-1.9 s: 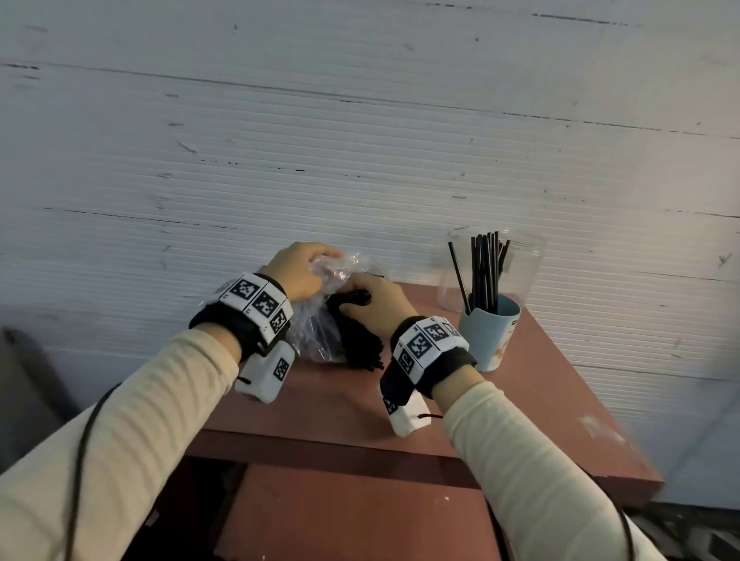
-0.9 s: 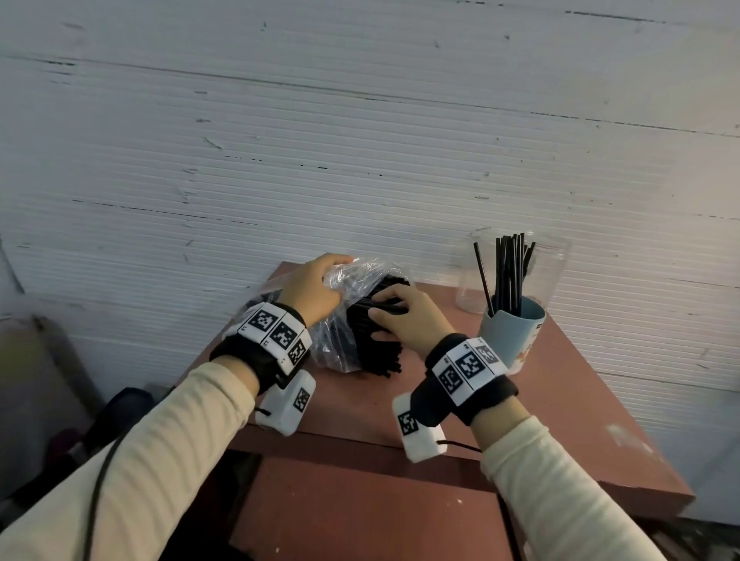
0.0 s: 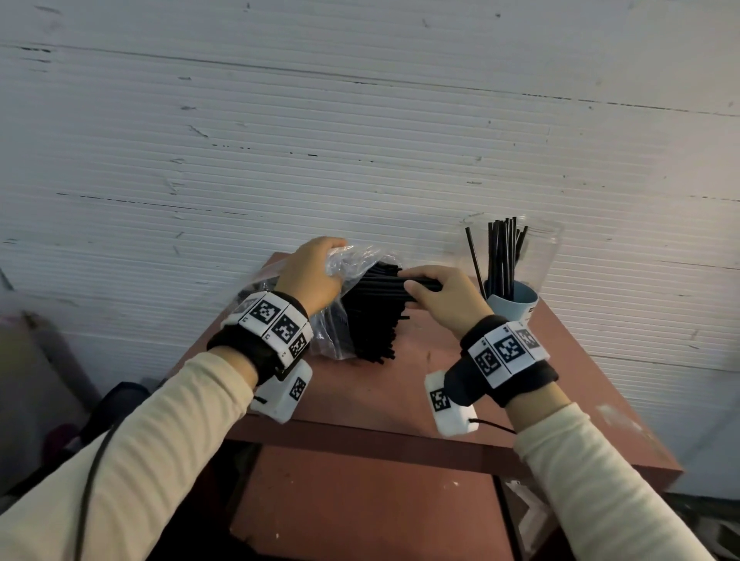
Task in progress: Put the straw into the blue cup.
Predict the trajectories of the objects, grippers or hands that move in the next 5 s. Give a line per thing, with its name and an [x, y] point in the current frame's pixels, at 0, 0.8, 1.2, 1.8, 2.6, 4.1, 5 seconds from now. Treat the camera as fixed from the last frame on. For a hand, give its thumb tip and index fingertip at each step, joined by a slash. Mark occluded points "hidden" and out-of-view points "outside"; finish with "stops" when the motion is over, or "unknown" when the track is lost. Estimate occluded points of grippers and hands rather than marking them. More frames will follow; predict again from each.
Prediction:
bundle of black straws: [393, 286] [502, 239] [468, 314] [503, 307] [556, 229] [513, 263] hidden
light blue cup: [512, 308] [512, 308] [512, 308] [512, 308] [509, 323] stops
left hand: [339, 272]/[345, 238] [506, 267]/[480, 273] [515, 334]/[494, 327] [540, 346]/[512, 354] [539, 322]/[514, 287] [500, 318]/[471, 270] [317, 296]/[345, 270]
right hand: [406, 282]/[395, 274] [528, 197]/[523, 172] [474, 260]/[468, 254] [486, 296]/[486, 269] [543, 206]/[560, 212] [511, 204]/[515, 181] [354, 288]/[354, 289]

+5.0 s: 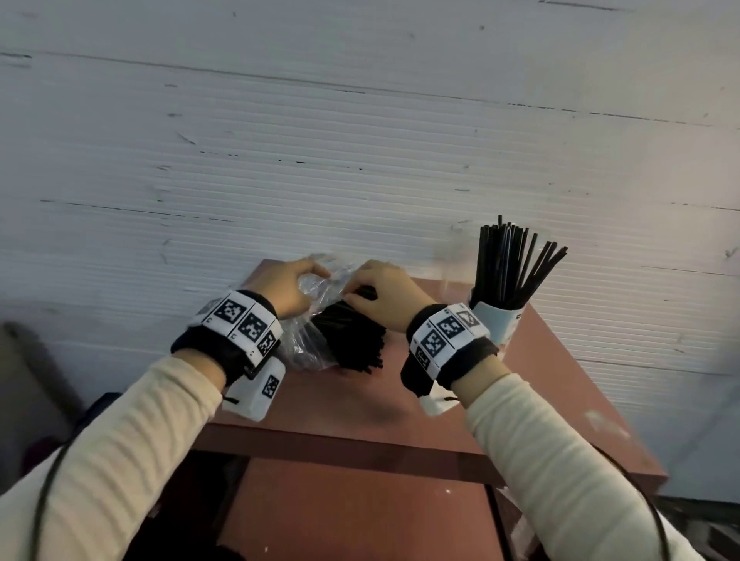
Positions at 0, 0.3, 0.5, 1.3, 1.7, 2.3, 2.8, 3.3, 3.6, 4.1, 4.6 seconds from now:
bundle of black straws: hidden hidden [327, 303] [346, 313] [343, 307] [350, 300] [371, 291] [436, 267] [460, 269] [456, 320] [490, 315]
left hand: [306, 303]/[335, 278] [297, 269]/[330, 242] [301, 280]/[325, 246] [307, 292]/[323, 253] [307, 288]/[322, 251] [315, 285]/[322, 250] [338, 273]/[344, 240] [438, 294]/[422, 289] [506, 297]/[486, 300] [498, 338]/[486, 351] [533, 350]/[513, 359]
right hand: [343, 296]/[344, 296] [321, 299]/[335, 287] [315, 314]/[314, 293] [344, 328]/[330, 299] [331, 317]/[317, 298] [345, 311]/[325, 303] [376, 303]/[360, 290] [450, 275]/[430, 226] [465, 215]/[457, 173] [464, 270]/[451, 235] [491, 282]/[498, 259]

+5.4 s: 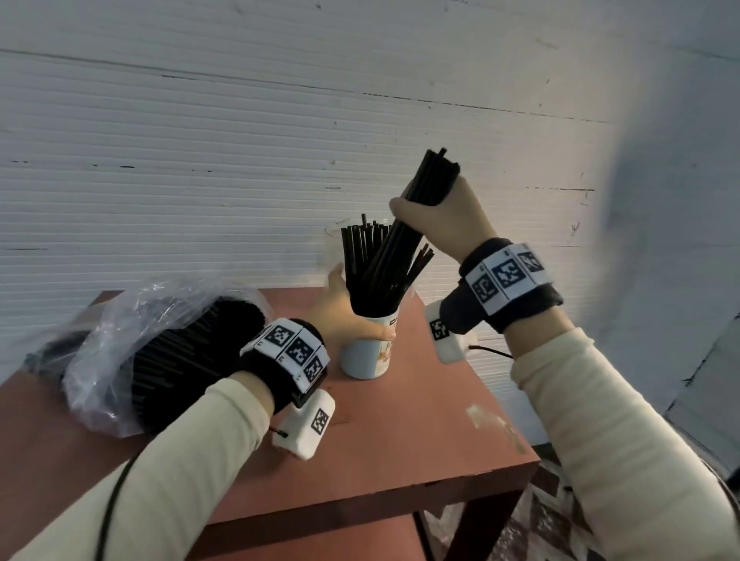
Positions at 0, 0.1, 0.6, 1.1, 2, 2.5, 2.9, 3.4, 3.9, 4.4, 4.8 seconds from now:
bundle of black straws: [407, 234] [393, 241] [371, 262] [367, 267] hidden hidden hidden hidden hidden hidden hidden
bundle of black straws: hidden hidden hidden hidden hidden hidden hidden [161, 353] [178, 333] [179, 340] [172, 335]
light blue cup: [369, 346] [368, 346] [367, 347] [367, 348] [314, 366] stops
left hand: [397, 334]/[344, 266] [390, 336]/[375, 288] [401, 340]/[367, 286] [395, 341]/[362, 289] [239, 279]/[258, 264] [121, 356]/[160, 319] [95, 328]/[129, 294] [101, 327]/[135, 291] [121, 319]/[146, 286] [128, 328]/[148, 294] [121, 339]/[143, 300]
right hand: [395, 202]/[409, 212] [373, 219]/[396, 230] [353, 221]/[383, 187] [358, 230]/[360, 174] [277, 263]/[275, 257] [139, 377]/[160, 350] [149, 372]/[144, 331] [165, 357]/[127, 347] [174, 338]/[159, 333] [169, 355]/[156, 333] [156, 343]/[174, 314]

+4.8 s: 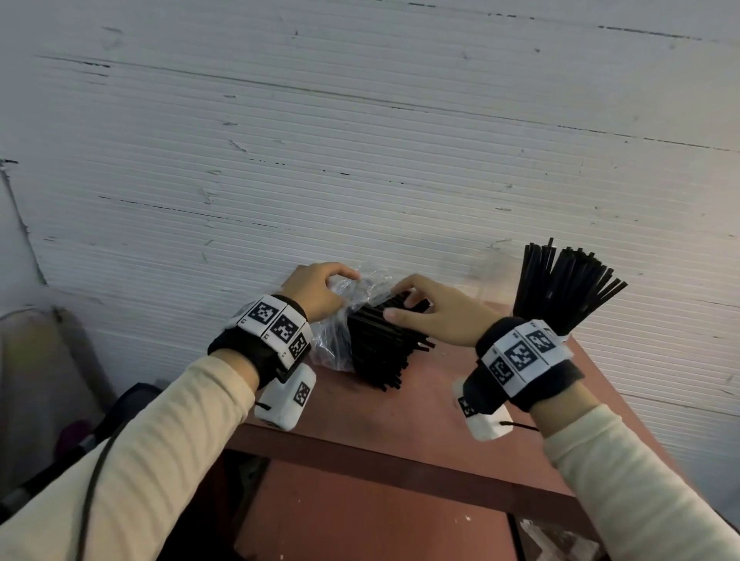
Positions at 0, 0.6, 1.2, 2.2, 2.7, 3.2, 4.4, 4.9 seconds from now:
bundle of black straws: [391, 307] [373, 320] [382, 314] [456, 292] [433, 268] [447, 261] [513, 318] [593, 295]
single black straw: hidden hidden hidden [405, 394] [423, 356] [476, 273] hidden hidden
left hand: [344, 302]/[363, 277] [346, 300]/[367, 280] [348, 300]/[367, 277] [451, 311]/[435, 309] [437, 288]/[431, 279] [454, 280]/[442, 295] [548, 334]/[527, 353] [609, 351]/[567, 296]
right hand: [385, 310]/[390, 292] [363, 331]/[362, 310] [378, 322]/[364, 309] [483, 306]/[492, 254] [407, 373]/[421, 347] [474, 277]/[480, 274] [522, 272]/[559, 209] [577, 269]/[583, 276]

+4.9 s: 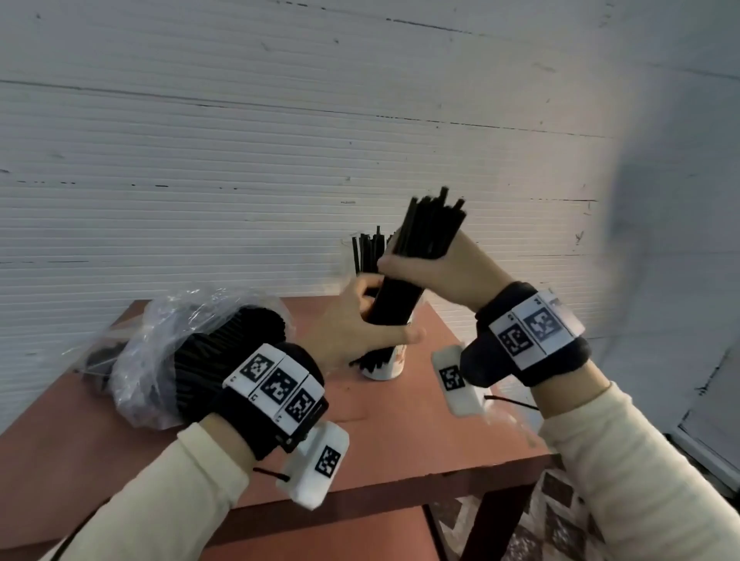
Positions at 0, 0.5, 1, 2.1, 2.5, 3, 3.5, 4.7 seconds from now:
bundle of black straws: [405, 278] [420, 234] [388, 254] [379, 271] hidden hidden hidden hidden
light blue cup: [385, 361] [384, 346] [383, 347] [382, 346] [384, 347] [377, 350] stops
left hand: [425, 329]/[393, 281] [404, 332]/[399, 293] [407, 335]/[385, 287] [401, 339]/[389, 300] [405, 335]/[378, 294] [359, 330]/[344, 286] [187, 316]/[191, 291] [167, 332]/[172, 285]
right hand: [381, 257]/[390, 261] [398, 221]/[408, 229] [368, 234]/[397, 195] [356, 227]/[353, 221] [368, 252]/[352, 240] [346, 238]/[348, 204] [196, 357]/[208, 350] [206, 355]/[185, 341]

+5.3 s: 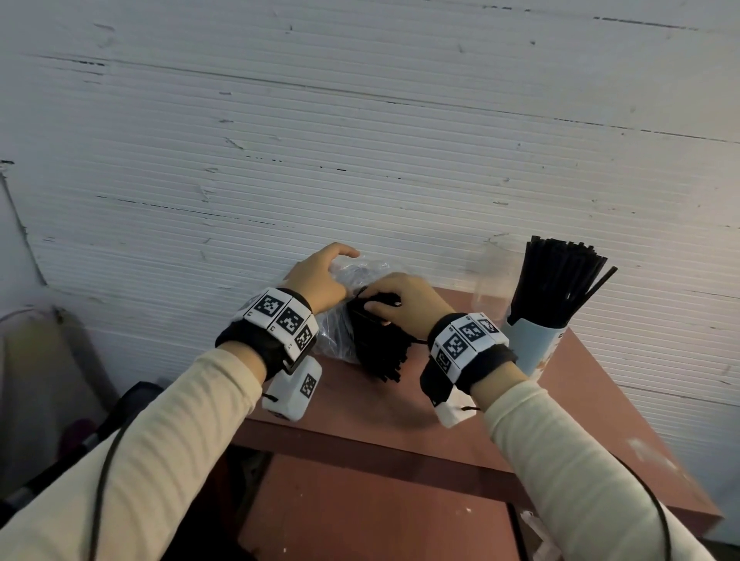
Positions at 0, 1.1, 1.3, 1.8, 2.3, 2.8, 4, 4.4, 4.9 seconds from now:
bundle of black straws: [377, 300] [469, 277] [509, 233] [493, 329] [515, 304] [595, 278] [568, 257] [558, 274] hidden
light blue cup: [532, 346] [532, 346] [532, 346] [532, 346] [532, 346] [532, 346] [523, 354] [526, 353] [509, 351]
left hand: [345, 291]/[358, 254] [465, 296]/[442, 302] [512, 265]/[479, 279] [530, 339]/[521, 340] [557, 322]/[521, 344] [602, 343]/[571, 303] [553, 349]/[534, 296] [568, 350]/[528, 297] [541, 343]/[513, 300]
right hand: [367, 305]/[359, 295] [494, 273]/[483, 241] [555, 187]/[563, 147] [490, 261]/[485, 254] [512, 264]/[561, 202] [577, 257]/[581, 267] [562, 219]/[610, 167] [554, 253]/[549, 237] [535, 239]/[551, 182]

